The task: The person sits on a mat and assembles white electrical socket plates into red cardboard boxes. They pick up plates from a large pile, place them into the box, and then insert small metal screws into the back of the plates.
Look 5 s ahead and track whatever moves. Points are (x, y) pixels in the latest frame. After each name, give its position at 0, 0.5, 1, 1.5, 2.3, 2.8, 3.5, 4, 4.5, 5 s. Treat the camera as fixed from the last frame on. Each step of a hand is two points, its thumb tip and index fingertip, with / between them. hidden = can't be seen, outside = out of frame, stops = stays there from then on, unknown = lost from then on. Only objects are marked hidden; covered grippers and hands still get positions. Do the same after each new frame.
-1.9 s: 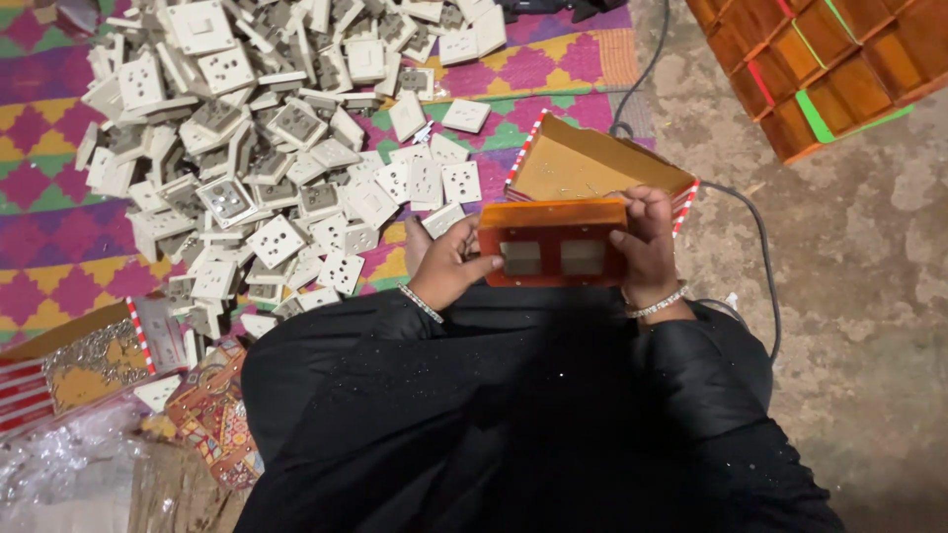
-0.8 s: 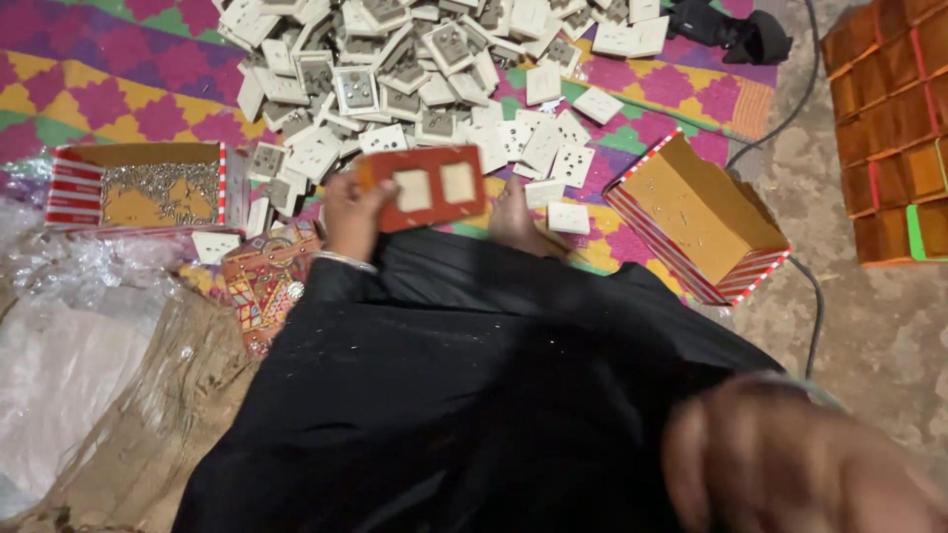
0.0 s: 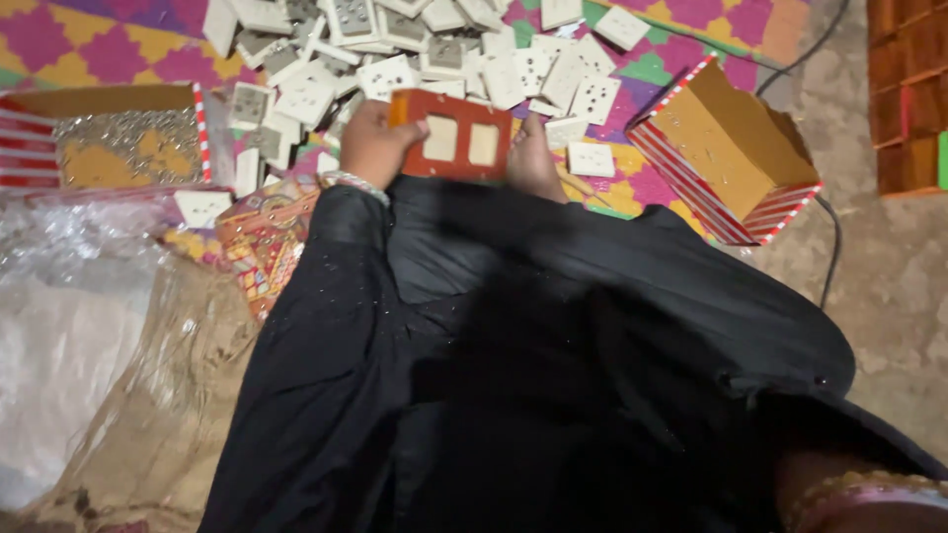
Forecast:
red faceplate with two cutouts: (458, 139) (461, 157) (463, 163) (457, 160) (621, 208) (675, 184) (672, 185) (679, 183) (678, 190) (684, 193)
orange wooden box base: (449, 135) (459, 155) (461, 167) (451, 166) (488, 146) stops
white socket plate: hidden hidden hidden hidden hidden hidden (610, 175) (620, 177) (621, 182) (642, 183)
left hand: (417, 127)/(397, 122) (432, 134)/(409, 134) (425, 143)/(419, 128) (426, 136)/(410, 133) (587, 183)/(582, 181) (530, 82)/(514, 63) (589, 174)/(588, 164) (602, 183)/(601, 172) (605, 188)/(597, 178) (607, 186)/(590, 179)
right hand: (530, 108)/(522, 124) (523, 100)/(516, 117) (506, 128)/(504, 143) (760, 306)/(753, 289) (605, 260)/(662, 166) (638, 225)/(708, 157) (639, 227)/(713, 145) (640, 229)/(713, 144) (642, 232)/(703, 149) (652, 228)/(697, 159)

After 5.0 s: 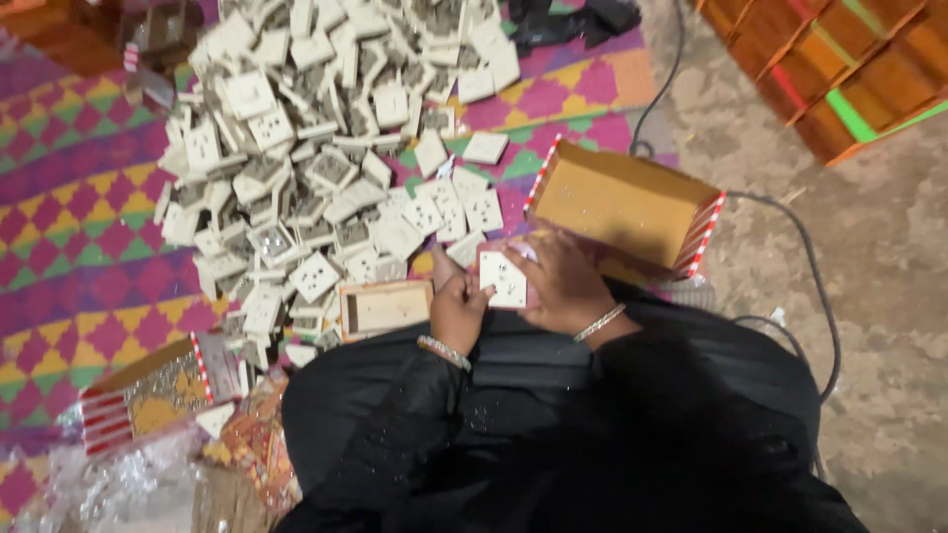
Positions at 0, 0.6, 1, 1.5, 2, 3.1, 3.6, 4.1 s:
red faceplate with two cutouts: (521, 275) (523, 294) (518, 297) (512, 293) (502, 289) (513, 277) (506, 291) (500, 285)
white socket plate: (502, 278) (507, 298) (502, 295) (482, 288) (470, 276) (487, 279) (481, 294) (474, 284)
left hand: (492, 289)/(477, 291) (515, 328)/(495, 265) (513, 331)/(492, 260) (494, 315)/(479, 263) (489, 305)/(476, 260) (495, 321)/(477, 244) (489, 337)/(473, 258) (476, 308)/(467, 245)
right hand: (522, 310)/(505, 251) (519, 328)/(497, 260) (515, 331)/(494, 254) (532, 305)/(525, 247) (535, 317)/(523, 250) (536, 306)/(530, 236) (534, 314)/(515, 249) (529, 313)/(518, 241)

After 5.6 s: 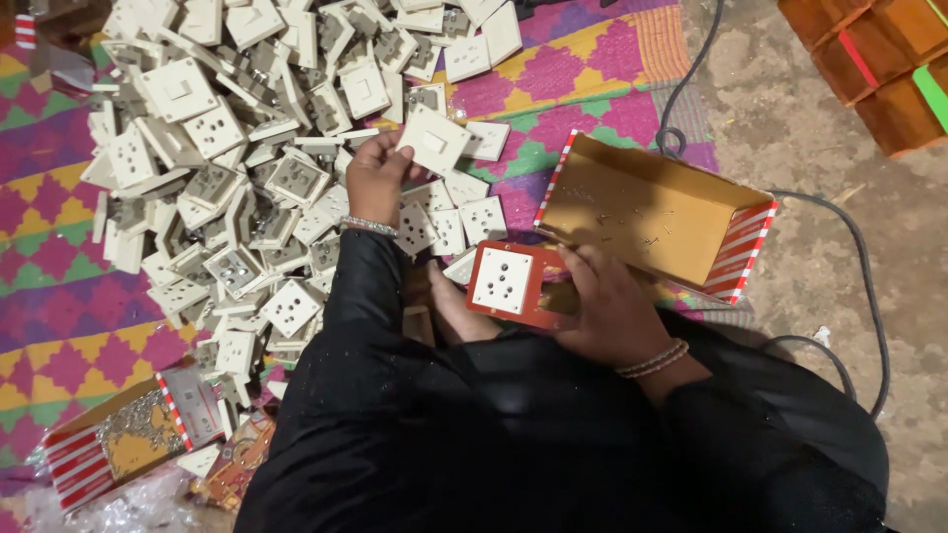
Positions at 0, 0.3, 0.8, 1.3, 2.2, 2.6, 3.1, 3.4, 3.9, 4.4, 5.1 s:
red faceplate with two cutouts: (536, 286) (536, 290) (535, 314) (519, 356) (510, 383) (508, 392) (513, 396) (518, 393) (520, 389) (516, 382) (530, 383)
white socket plate: (502, 278) (502, 283) (494, 320) (492, 343) (490, 385) (488, 392) (482, 396) (489, 396) (492, 389) (495, 381) (511, 384)
white switch plate: (434, 141) (455, 163) (508, 287) (538, 352) (541, 380) (540, 391) (547, 397) (551, 396) (554, 391) (549, 382) (558, 378)
left hand: (406, 149)/(406, 136) (420, 174)/(422, 151) (470, 278)/(480, 262) (508, 328)/(517, 314) (515, 421)/(508, 339) (511, 416)/(505, 339) (480, 432)/(462, 347) (480, 431)/(478, 358) (507, 438)/(490, 349) (524, 424)/(505, 343) (508, 413)/(509, 344)
right hand: (559, 326)/(564, 246) (558, 329)/(566, 248) (553, 351)/(566, 255) (552, 389)/(552, 311) (553, 418)/(534, 342) (549, 428)/(533, 359) (552, 427)/(545, 355) (559, 428)/(544, 356) (560, 425)/(547, 349) (559, 419)/(547, 344) (564, 409)/(533, 353)

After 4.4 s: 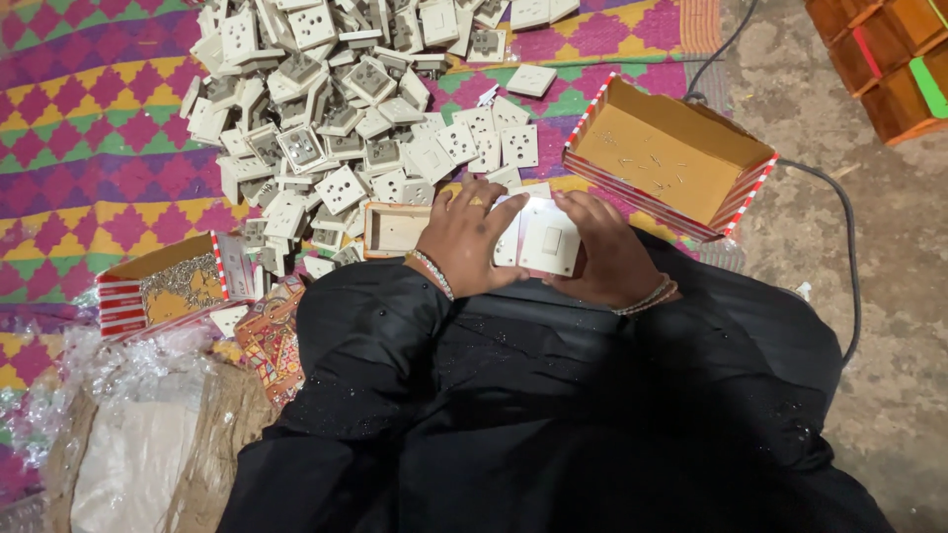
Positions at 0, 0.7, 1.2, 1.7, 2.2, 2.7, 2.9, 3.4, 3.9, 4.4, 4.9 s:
red faceplate with two cutouts: (521, 235) (530, 253) (533, 249) (535, 249) (530, 249) (529, 245) (527, 245) (518, 225) (525, 222) (525, 220) (515, 234)
white socket plate: (504, 232) (513, 252) (513, 245) (512, 244) (516, 250) (515, 246) (512, 244) (502, 228) (510, 225) (511, 224) (498, 236)
white switch plate: (550, 240) (555, 251) (556, 252) (557, 253) (552, 252) (552, 247) (552, 247) (544, 226) (550, 222) (553, 220) (542, 235)
left hand: (520, 279)/(520, 195) (504, 285)/(519, 216) (516, 293)/(521, 213) (522, 285)/(515, 212) (531, 280)/(529, 215) (531, 286)/(533, 210) (516, 287)/(528, 198) (514, 262)/(508, 183) (523, 257)/(517, 180) (523, 260)/(516, 181) (510, 273)/(502, 191)
right hand: (550, 282)/(556, 199) (554, 281)/(540, 216) (553, 280)/(539, 214) (550, 279)/(545, 212) (545, 283)/(536, 211) (546, 284)/(539, 206) (547, 287)/(541, 204) (577, 252)/(576, 184) (574, 252)/(568, 184) (573, 252)/(573, 185) (555, 281)/(548, 191)

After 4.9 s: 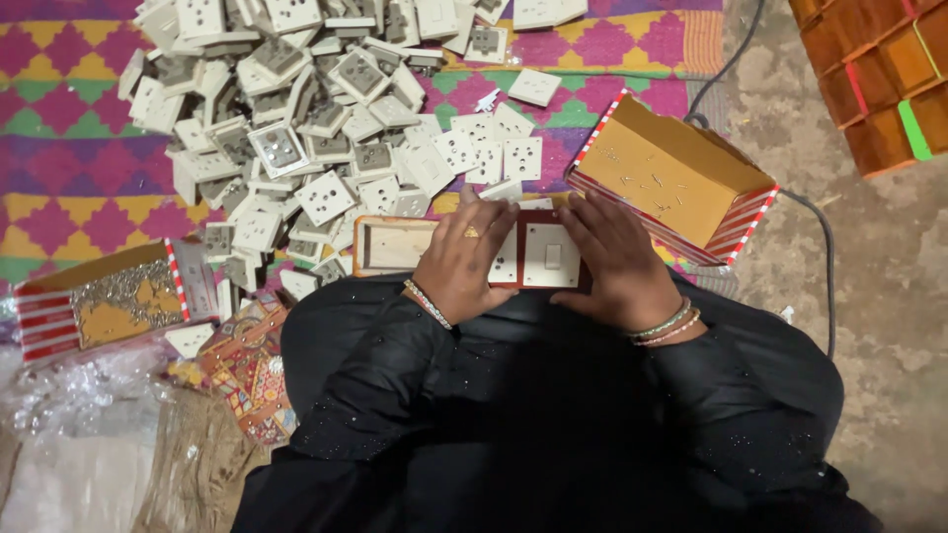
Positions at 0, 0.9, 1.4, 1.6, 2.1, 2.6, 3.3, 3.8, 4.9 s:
red faceplate with two cutouts: (521, 252) (552, 300) (570, 328) (573, 336) (576, 335) (566, 290) (593, 74) (605, 11) outside
white socket plate: (502, 253) (517, 289) (535, 317) (538, 327) (550, 329) (541, 281) (574, 51) outside outside
white switch plate: (551, 255) (586, 311) (605, 341) (608, 348) (609, 346) (595, 300) (612, 97) (623, 33) (693, 7)
left hand: (512, 291)/(512, 205) (493, 347)/(453, 257) (538, 365)/(526, 268) (543, 373)/(531, 275) (563, 371)/(560, 283) (562, 320)/(543, 251) (529, 249)/(525, 232) (533, 254)/(525, 250) (528, 253)/(515, 223)
right hand: (559, 302)/(563, 209) (579, 350)/(605, 264) (593, 378)/(623, 291) (597, 385)/(625, 297) (599, 382)/(624, 301) (586, 341)/(595, 271) (582, 137)/(649, 52) (596, 73)/outside (655, 40)/outside

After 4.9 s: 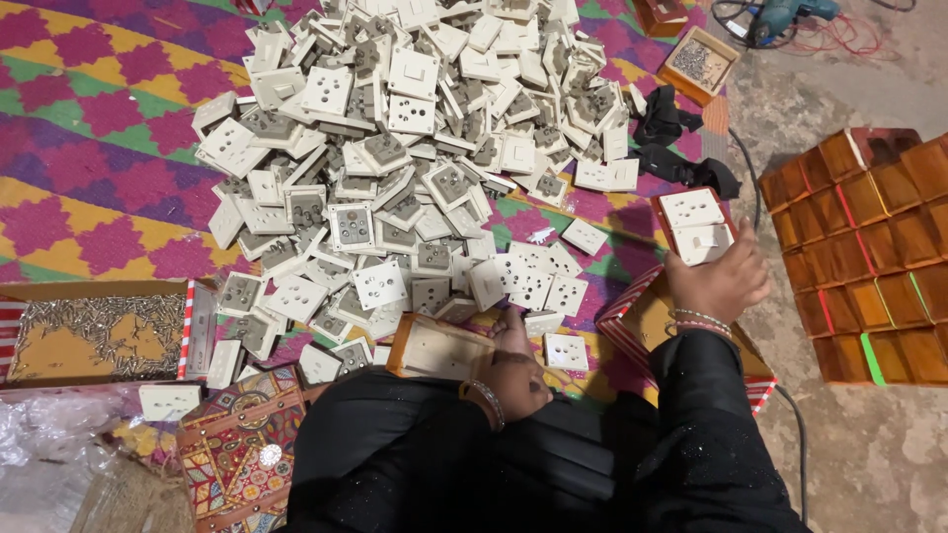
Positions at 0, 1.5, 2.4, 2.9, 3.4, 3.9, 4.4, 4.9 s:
red faceplate with two cutouts: (698, 227) (622, 367) (578, 491) (580, 464) (709, 400) (720, 402) (703, 399) (698, 399)
white socket plate: (692, 209) (602, 347) (551, 474) (563, 449) (698, 379) (712, 379) (695, 377) (692, 378)
white switch plate: (704, 244) (643, 388) (592, 508) (587, 482) (707, 419) (718, 416) (704, 413) (699, 413)
nearly empty red-striped cardboard box: (684, 338) (684, 338) (684, 338) (684, 338) (684, 338) (665, 386) (627, 383) (598, 382)
left hand: (545, 391)/(531, 360) (526, 366)/(509, 327) (507, 451)/(519, 436) (478, 469)/(475, 467) (537, 414)/(537, 402) (581, 400)/(589, 396) (570, 372)/(564, 369) (564, 367)/(557, 361)
right hand: (671, 255)/(748, 221) (619, 410)/(679, 361) outside/(592, 471) (568, 494)/(590, 425) (677, 413)/(731, 381) (692, 418)/(735, 378) (680, 421)/(723, 374) (672, 418)/(721, 371)

